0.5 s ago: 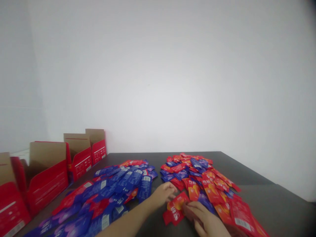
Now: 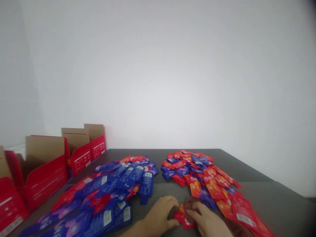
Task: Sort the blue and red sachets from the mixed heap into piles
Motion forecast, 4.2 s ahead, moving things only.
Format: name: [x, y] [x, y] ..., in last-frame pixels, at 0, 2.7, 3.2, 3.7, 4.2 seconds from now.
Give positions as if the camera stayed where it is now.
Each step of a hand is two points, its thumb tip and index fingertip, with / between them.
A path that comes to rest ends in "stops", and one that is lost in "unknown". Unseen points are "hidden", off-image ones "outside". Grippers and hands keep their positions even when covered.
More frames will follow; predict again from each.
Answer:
red sachet: [184, 217] [179, 219] [183, 214] [185, 211] [178, 212]
brown cloth: [192, 208] [237, 236] [234, 234] [232, 232] [229, 230]
left hand: [178, 229]/[182, 212] outside/[178, 202] [178, 234]/[179, 205] [171, 222]/[178, 218] [165, 218]/[173, 209]

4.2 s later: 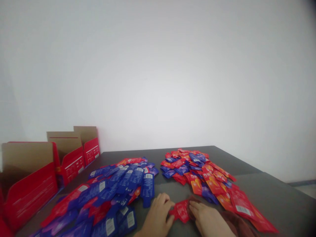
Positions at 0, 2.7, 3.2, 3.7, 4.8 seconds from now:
red sachet: [182, 211] hidden [119, 171] stops
red sachet: [196, 185] [196, 185] [194, 178] [196, 209] [181, 209]
brown cloth: [231, 223] hidden hidden [212, 203] [191, 207]
left hand: [170, 218]/[176, 209] [131, 172]/[133, 163] [201, 193]/[201, 192] [208, 224]/[200, 200] [174, 211]/[173, 209]

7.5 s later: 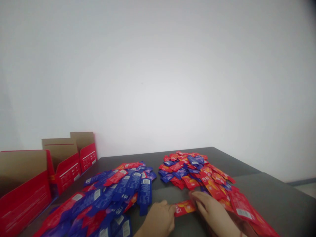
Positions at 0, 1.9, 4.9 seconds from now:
red sachet: [184, 209] [188, 225] [118, 178]
brown cloth: [232, 223] [238, 231] hidden
left hand: [172, 219]/[175, 215] [171, 220]/[178, 217] [197, 233]/[198, 216]
right hand: [199, 202]/[190, 197] [209, 234]/outside unknown

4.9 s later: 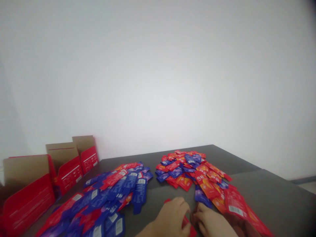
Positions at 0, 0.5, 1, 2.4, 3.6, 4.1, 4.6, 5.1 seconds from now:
red sachet: [185, 220] [180, 206] [176, 207] [180, 201] [171, 207] [179, 198] [172, 200] [174, 200]
brown cloth: hidden [190, 217] [221, 218] [212, 217] [217, 221] [213, 221] [204, 222] [208, 217]
left hand: [188, 230]/[190, 214] [175, 208]/[176, 195] [166, 214]/[169, 215] [162, 218]/[170, 209] [161, 218]/[166, 205] [172, 221]/[172, 224] [167, 201]/[169, 197] [158, 203]/[163, 196]

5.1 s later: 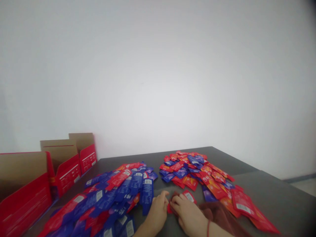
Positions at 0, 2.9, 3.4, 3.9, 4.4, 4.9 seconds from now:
red sachet: [184, 199] hidden [129, 185] stops
red sachet: [190, 183] [190, 183] [190, 183] [190, 188] [195, 215] [192, 203]
brown cloth: [218, 216] hidden [233, 220] [234, 218] [203, 206] [237, 217]

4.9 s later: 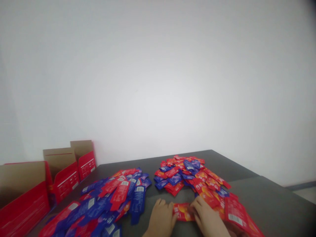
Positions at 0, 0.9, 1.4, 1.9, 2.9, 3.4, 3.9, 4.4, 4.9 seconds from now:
red sachet: [184, 212] [180, 207] [176, 205] [177, 205] [177, 205] [179, 202] [177, 204] [175, 211] [176, 212]
brown cloth: [230, 229] [216, 225] [209, 226] [202, 227] [214, 224] [211, 222] [201, 224] [213, 221] [221, 226]
left hand: [176, 218]/[174, 208] [164, 226]/[170, 210] [167, 226]/[171, 212] [166, 223]/[171, 214] [167, 222]/[170, 213] [165, 220]/[169, 207] [166, 221]/[169, 208] [165, 218]/[170, 205] [163, 217]/[167, 204]
right hand: [198, 213]/[191, 213] [174, 217]/[173, 224] unknown

